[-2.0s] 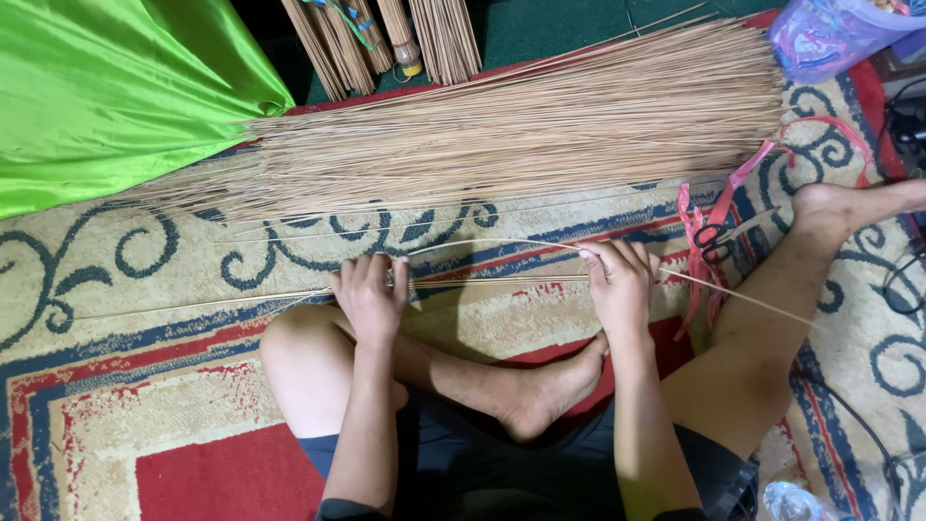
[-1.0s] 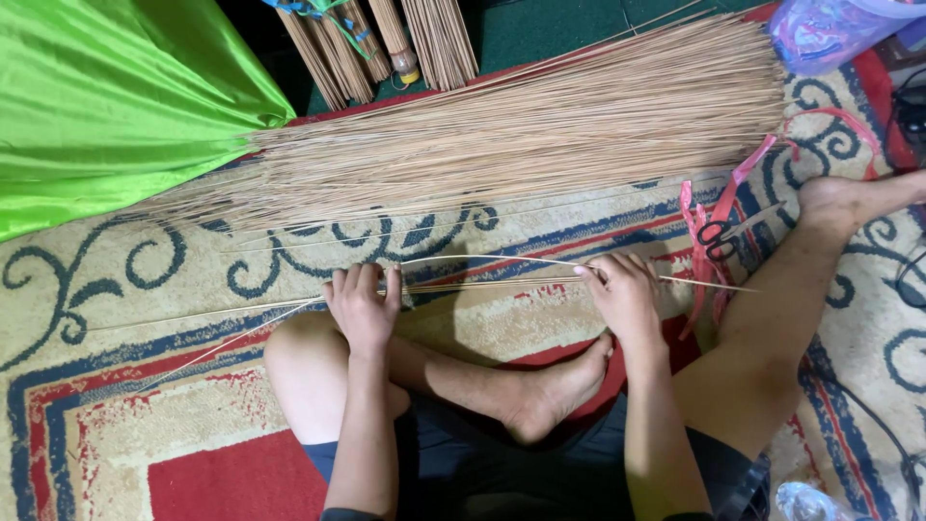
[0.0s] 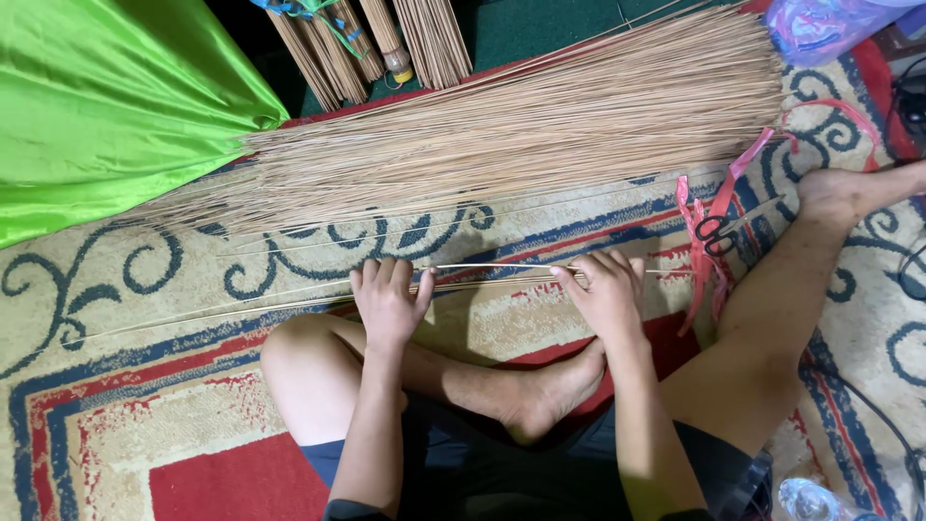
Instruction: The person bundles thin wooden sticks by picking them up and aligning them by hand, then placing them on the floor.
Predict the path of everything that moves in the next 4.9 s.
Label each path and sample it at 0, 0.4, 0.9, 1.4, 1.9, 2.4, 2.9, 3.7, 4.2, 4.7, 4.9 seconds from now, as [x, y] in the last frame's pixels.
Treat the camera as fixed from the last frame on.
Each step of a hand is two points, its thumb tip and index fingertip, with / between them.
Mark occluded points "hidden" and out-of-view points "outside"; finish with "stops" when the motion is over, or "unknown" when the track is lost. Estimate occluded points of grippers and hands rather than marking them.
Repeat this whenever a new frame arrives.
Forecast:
thin wooden stick: [412, 268] [408, 267] [396, 276] [384, 280] hidden hidden hidden hidden hidden hidden hidden
thin wooden stick: [492, 213] [492, 213] [492, 213] [492, 213] [492, 213] [492, 213] [492, 213] [487, 223] [482, 196] [521, 233] [544, 250]
left hand: [429, 269]/[407, 281] [421, 269]/[399, 283] [443, 273]/[422, 278] [431, 281]/[424, 274] [440, 291]/[433, 277] [443, 290]/[446, 284] [444, 287]/[440, 277] [407, 248]/[399, 241] [347, 232]/[339, 232] [380, 258]/[368, 265] [441, 272]/[430, 278]
right hand: [552, 270]/[577, 275] [567, 268]/[587, 275] [540, 273]/[541, 271] [573, 272]/[566, 266] [571, 283]/[567, 274] [573, 285]/[568, 281] [572, 284]/[567, 265] [547, 228]/[551, 210] [563, 202]/[569, 194] [550, 238]/[545, 232] [520, 263]/[517, 257]

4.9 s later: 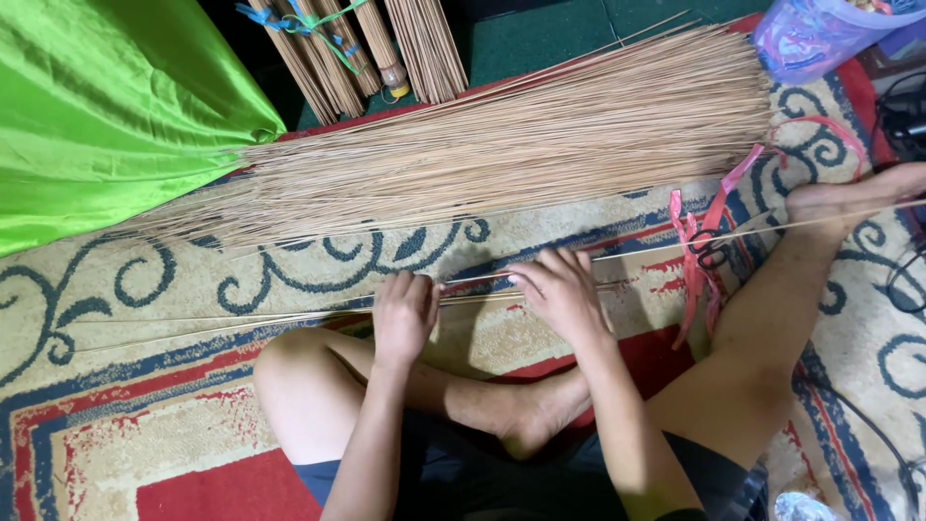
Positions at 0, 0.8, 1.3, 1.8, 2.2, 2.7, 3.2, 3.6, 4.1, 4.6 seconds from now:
thin wooden stick: [543, 266] [542, 272] [542, 272] [536, 275] [532, 278] [508, 276] [492, 286] [492, 285] [493, 284] [476, 290]
right hand: [518, 278]/[515, 272] [503, 281]/[516, 278] [508, 278]/[515, 277] [512, 281]/[514, 277] [515, 282]/[515, 279] [526, 278]/[523, 275] [522, 287]/[520, 285] [536, 288]/[538, 287] [550, 290]/[562, 289] [550, 294]/[557, 292]

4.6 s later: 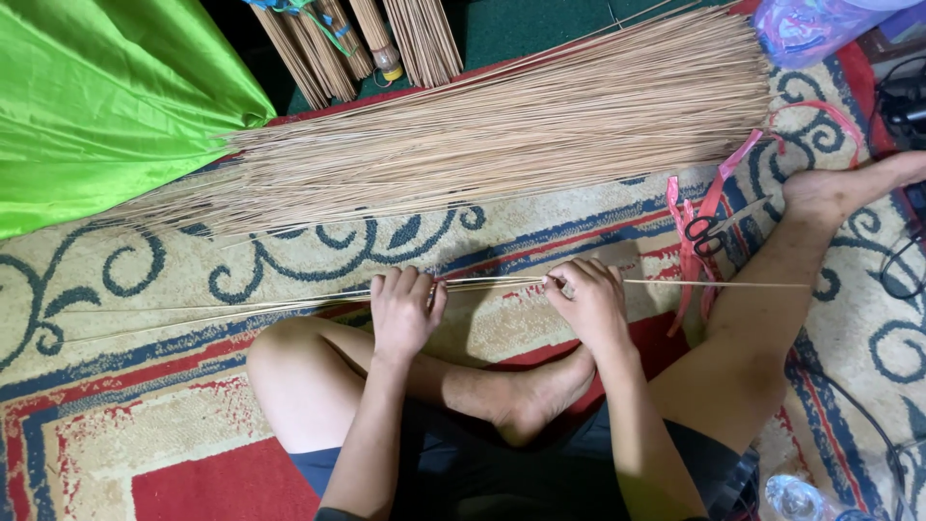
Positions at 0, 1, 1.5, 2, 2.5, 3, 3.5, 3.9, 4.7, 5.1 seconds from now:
thin wooden stick: [470, 279] [433, 275] [419, 277] [407, 280] [403, 286] [401, 288] [402, 287] [409, 294] [424, 294] [447, 294]
left hand: [441, 285]/[429, 292] [429, 278]/[414, 289] [427, 277]/[407, 289] [428, 278]/[409, 288] [441, 288]/[418, 295] [448, 290]/[430, 296] [470, 286]/[451, 291] [471, 300]/[448, 299] stops
right hand: [546, 283]/[552, 281] [550, 275]/[549, 270] [553, 275]/[554, 273] [566, 281]/[568, 277] [552, 284]/[552, 278] [543, 290]/[538, 286] [552, 294]/[545, 285] [538, 304]/[538, 300] [542, 300]/[541, 295] [535, 299]/[532, 294]

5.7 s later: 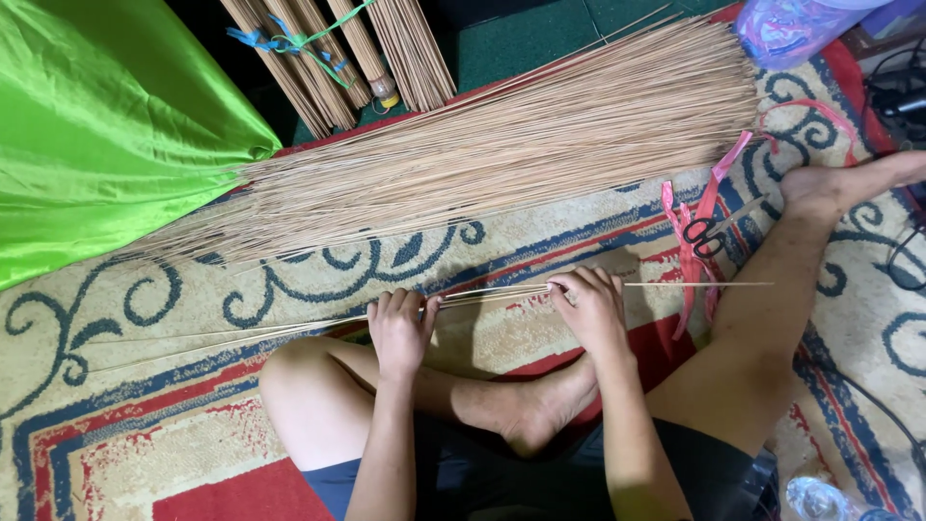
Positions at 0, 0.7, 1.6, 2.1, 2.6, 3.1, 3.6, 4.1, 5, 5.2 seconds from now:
thin wooden stick: [477, 292] [493, 292] [551, 285] [576, 282] [579, 286] [537, 274] [480, 269] [429, 281] [403, 296] hidden
left hand: [442, 298]/[421, 308] [451, 299]/[438, 302] [427, 293]/[412, 298] [413, 288]/[404, 292] [407, 289]/[400, 292] [389, 288]/[374, 293] [381, 290]/[368, 297] [384, 293]/[377, 297] [427, 301]/[422, 288] [439, 309]/[430, 291]
right hand: [550, 288]/[552, 282] [543, 293]/[550, 288] [537, 288]/[543, 284] [543, 286]/[546, 283] [531, 287]/[534, 283] [544, 280]/[543, 275] [543, 277]/[536, 271] [554, 279]/[551, 273] [565, 279]/[558, 275] [565, 289]/[559, 280]

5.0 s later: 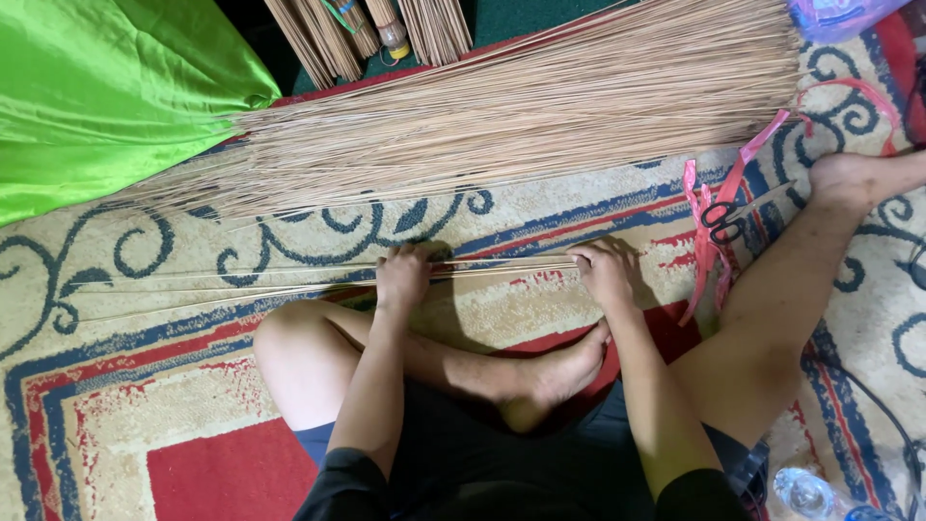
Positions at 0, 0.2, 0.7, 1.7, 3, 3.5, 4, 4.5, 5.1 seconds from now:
left hand: [429, 269]/[424, 256] [441, 279]/[433, 259] [443, 278]/[438, 267] [444, 276]/[435, 270] [444, 280]/[434, 273] [439, 276]/[432, 271] [443, 285]/[434, 271] [435, 278]/[428, 268] [455, 274]/[431, 278]
right hand: [575, 255]/[568, 250] [574, 265]/[568, 256] [571, 276]/[569, 259] [568, 270]/[570, 262] [565, 276]/[569, 266] [566, 276]/[567, 267] [561, 282]/[565, 269] [574, 266]/[583, 249] [642, 252]/[639, 233]

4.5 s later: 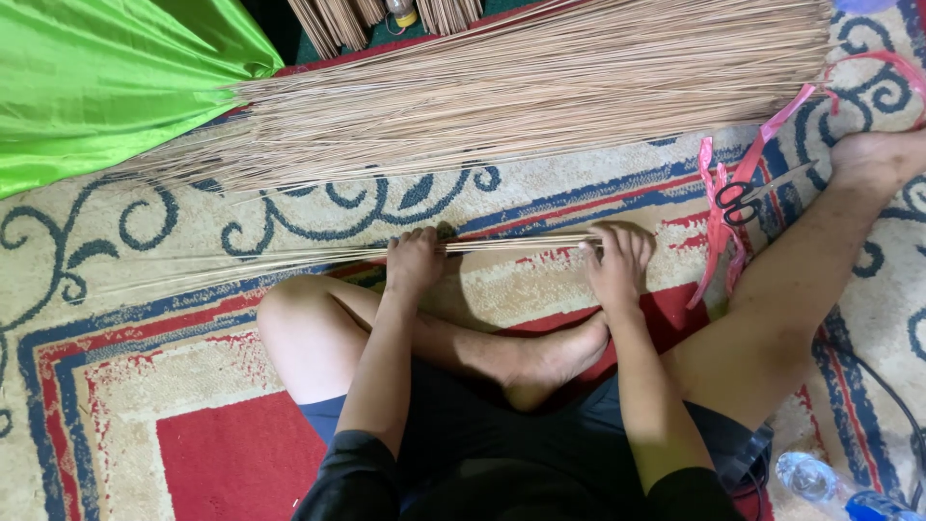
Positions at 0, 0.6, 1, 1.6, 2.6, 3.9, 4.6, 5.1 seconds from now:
thin wooden stick: hidden hidden hidden hidden hidden hidden [492, 157] [491, 175]
left hand: [438, 255]/[432, 245] [458, 251]/[434, 254] [460, 248]/[434, 257] [467, 254]/[443, 255] [448, 255]/[440, 254] [450, 234]/[436, 219] [428, 197]/[418, 178] [419, 197]/[414, 190]
right hand: [580, 245]/[590, 228] [651, 232]/[649, 213] [646, 230]/[636, 211] [643, 228]/[623, 226] [588, 252]/[583, 241] [583, 236]/[583, 214] [554, 194]/[556, 158] [553, 209]/[548, 169]

